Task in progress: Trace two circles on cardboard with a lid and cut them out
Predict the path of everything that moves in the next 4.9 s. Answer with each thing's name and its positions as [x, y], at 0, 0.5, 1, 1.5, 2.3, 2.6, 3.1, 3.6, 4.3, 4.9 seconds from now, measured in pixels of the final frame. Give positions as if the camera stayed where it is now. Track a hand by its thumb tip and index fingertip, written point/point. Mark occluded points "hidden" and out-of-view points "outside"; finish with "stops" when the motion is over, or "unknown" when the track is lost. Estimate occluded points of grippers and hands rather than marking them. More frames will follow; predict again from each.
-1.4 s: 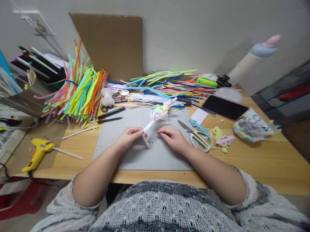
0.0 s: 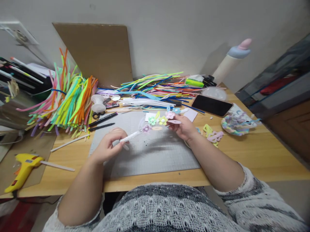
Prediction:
white headband with pastel flowers: [154, 123] [154, 122] [153, 118] [162, 120] [164, 120] [162, 121] [151, 117] [150, 94] [156, 89] [152, 91]
left hand: [127, 142]/[128, 147] [128, 135]/[125, 146] [129, 137]/[127, 142] [139, 141]/[138, 146] [148, 151]/[151, 152] [152, 155]/[156, 157] [144, 142]/[146, 148] [144, 117]/[146, 120] [155, 108]/[155, 107] [129, 125]/[130, 121]
right hand: [172, 113]/[170, 116] [172, 114]/[171, 119] [171, 119]/[169, 116] [164, 125]/[165, 124] [163, 123]/[166, 123] [162, 121]/[163, 123] [162, 123]/[159, 125] [158, 126]/[155, 130] [155, 130]/[153, 133] [153, 133]/[152, 136]

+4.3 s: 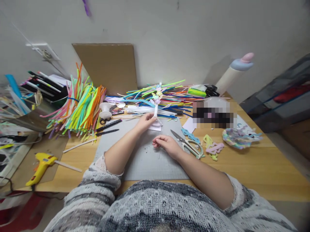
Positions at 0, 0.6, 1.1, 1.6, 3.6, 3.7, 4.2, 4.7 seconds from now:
brown cardboard sheet: [110, 68] [110, 68] [110, 68] [110, 68] [153, 42] [169, 60] [138, 136] [135, 148]
left hand: [157, 118]/[157, 116] [132, 133]/[133, 128] [125, 133]/[128, 127] [128, 134]/[131, 130] [124, 128]/[127, 128] [112, 124]/[121, 123] [96, 155]/[98, 146] unknown
right hand: [155, 139]/[153, 142] [153, 142]/[152, 145] [154, 139]/[157, 148] [129, 85]/[122, 69] [183, 64]/[184, 48] [186, 105]/[191, 95] [172, 164]/[173, 158] [152, 143]/[148, 135]

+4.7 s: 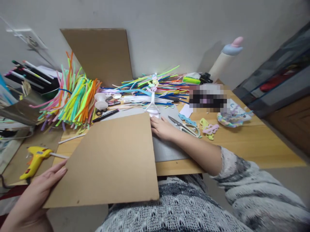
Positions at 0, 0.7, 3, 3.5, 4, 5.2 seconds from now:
white headband with pastel flowers: [154, 89] [160, 90] [174, 88] stops
brown cardboard sheet: [133, 132] [129, 151] [145, 141] stops
scissors with pale green handles: [184, 127] [184, 127] [205, 121] [184, 139] [187, 142] [187, 142]
bunch of pastel wavy pipe-cleaner pieces: [209, 128] [209, 128] [209, 128] [209, 128] [208, 125] [176, 120]
small white paper card: [154, 115] [156, 106] stops
right hand: [151, 129]/[146, 121] [159, 116]/[155, 115] [205, 125]/[206, 118] [187, 145]/[185, 136] [209, 130]/[209, 123] [175, 124]/[176, 114]

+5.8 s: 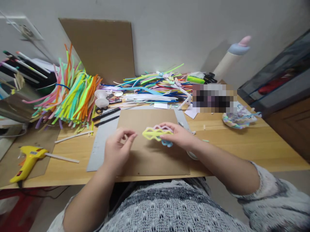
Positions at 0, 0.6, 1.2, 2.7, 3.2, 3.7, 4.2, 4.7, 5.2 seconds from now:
brown cardboard sheet: [151, 145] [151, 145] [151, 145] [153, 142] [153, 142] [152, 137] [143, 138] [154, 134] [156, 133]
scissors with pale green handles: [191, 152] [191, 152] [190, 145] [209, 132] stops
bunch of pastel wavy pipe-cleaner pieces: [159, 134] [155, 87] [153, 86] stops
left hand: [134, 134]/[134, 136] [109, 138]/[111, 138] [116, 139]/[118, 136] [123, 144]/[125, 139] [126, 178]/[123, 152] [127, 170]/[126, 151] [119, 171]/[118, 155] [131, 165]/[130, 148] [134, 163]/[133, 146]
right hand: [160, 137]/[157, 129] [157, 89]/[158, 83] [180, 137]/[176, 127] [154, 112]/[156, 105] [181, 150]/[180, 134] [177, 147]/[177, 132] [172, 144]/[170, 130] [180, 143]/[179, 131] [183, 143]/[183, 131]

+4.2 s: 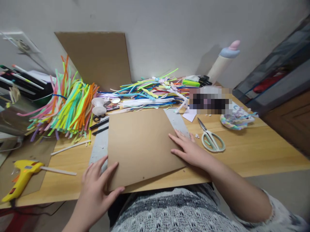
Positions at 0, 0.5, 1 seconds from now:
brown cardboard sheet: [141, 145] [153, 141] [155, 140]
left hand: [118, 183]/[117, 165] [131, 175]/[129, 157] [133, 173]/[132, 154]
right hand: [172, 149]/[169, 135] [180, 148]/[178, 135] [183, 147]/[182, 135]

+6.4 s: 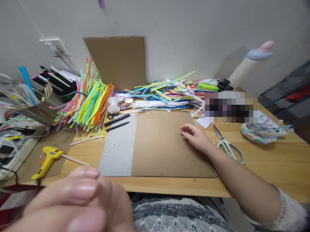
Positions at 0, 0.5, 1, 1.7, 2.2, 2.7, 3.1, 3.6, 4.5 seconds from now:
brown cardboard sheet: [169, 143] [169, 143] [169, 143] [169, 144] [170, 147] [166, 142] [165, 137] stops
thin black pen: [118, 126] [118, 126] [118, 126] [118, 126] [118, 126] [118, 126] [118, 126] [121, 125] [176, 151]
right hand: [182, 132]/[181, 130] [181, 136]/[177, 134] [181, 137]/[177, 135] [185, 132]/[184, 124] [184, 135]/[182, 126] [179, 136]/[178, 127] [179, 136]/[178, 127] [179, 136]/[178, 127] [170, 153]/[167, 152]

